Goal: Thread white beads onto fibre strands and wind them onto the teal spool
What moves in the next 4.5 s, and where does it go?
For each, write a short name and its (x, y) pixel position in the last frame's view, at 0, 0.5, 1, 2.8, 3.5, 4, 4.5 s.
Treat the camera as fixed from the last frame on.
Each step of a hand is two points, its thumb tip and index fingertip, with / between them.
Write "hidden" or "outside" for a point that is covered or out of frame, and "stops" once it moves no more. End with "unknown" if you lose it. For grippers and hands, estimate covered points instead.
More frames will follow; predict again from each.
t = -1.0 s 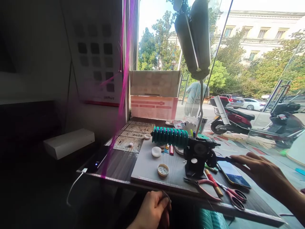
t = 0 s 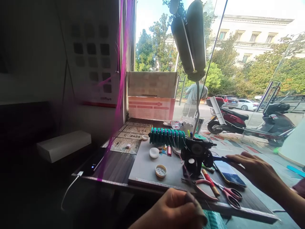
thin fibre strands: (189, 188) (164, 196) (168, 183) (163, 190) (154, 165) (148, 150) (151, 124)
left hand: (200, 207)/(198, 226) (163, 199)/(162, 210) (168, 192)/(170, 205) (162, 193)/(166, 206) unknown
right hand: (231, 164)/(225, 158) (231, 165)/(226, 159) (227, 160)/(223, 154) (154, 139)/(164, 133) (155, 142)/(166, 132) (154, 141)/(164, 132) (154, 141)/(163, 131)

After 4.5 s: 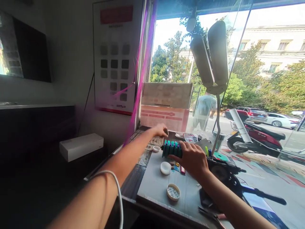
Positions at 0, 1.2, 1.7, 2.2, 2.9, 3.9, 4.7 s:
thin fibre strands: (167, 134) (164, 158) (162, 164) (168, 163) (165, 161) (169, 160) hidden
left hand: (170, 137)/(168, 135) (168, 164)/(167, 169) (167, 168)/(167, 170) (174, 161)/(173, 164) (172, 166)/(165, 168) (173, 167)/(172, 170) unknown
right hand: (170, 154)/(180, 144) (171, 149)/(182, 150) stops

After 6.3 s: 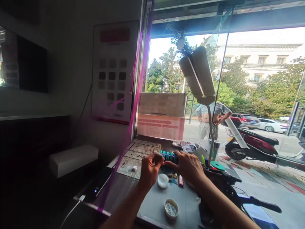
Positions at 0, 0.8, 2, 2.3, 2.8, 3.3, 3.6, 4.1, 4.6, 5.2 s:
thin fibre strands: (161, 158) (161, 173) (171, 145) (170, 149) (167, 169) (168, 181) (142, 167) (169, 181) (169, 147) (171, 161)
left hand: (164, 158)/(164, 163) (162, 172)/(160, 172) (173, 148)/(171, 148) (169, 157)/(171, 157) (172, 174)/(171, 176) (171, 189)/(172, 194) (151, 172)/(151, 171) (174, 187)/(172, 186) (173, 145)/(172, 148) (180, 165)/(176, 167)
right hand: (166, 160)/(176, 159) (167, 163)/(177, 160) (167, 163)/(176, 159) (168, 163)/(177, 159) (171, 158)/(177, 159) (171, 158)/(177, 157) (171, 157)/(177, 158) (170, 156)/(176, 157) (171, 157)/(175, 154) (176, 158)/(177, 157)

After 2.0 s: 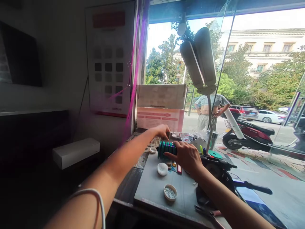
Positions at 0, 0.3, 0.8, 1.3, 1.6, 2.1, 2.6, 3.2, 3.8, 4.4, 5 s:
thin fibre strands: (170, 135) (168, 139) (165, 157) (166, 168) (141, 156) (167, 168) (167, 137) (169, 149) (165, 168) (173, 164) (180, 137)
left hand: (172, 138)/(170, 138) (167, 146)/(169, 145) (170, 161)/(169, 163) (169, 175)/(170, 180) (150, 161)/(150, 159) (172, 173)/(170, 172) (172, 135)/(170, 138) (178, 153)/(174, 155) (172, 173)/(171, 175) (177, 163)/(173, 168) (180, 145)/(180, 144)
right hand: (166, 152)/(175, 147) (166, 151)/(175, 148) (169, 147)/(175, 148) (170, 147)/(175, 146) (169, 146)/(175, 147) (169, 145)/(174, 146) (169, 146)/(174, 144) (174, 147)/(175, 146) (174, 147)/(175, 146) (177, 144)/(177, 145) (183, 143)/(181, 147)

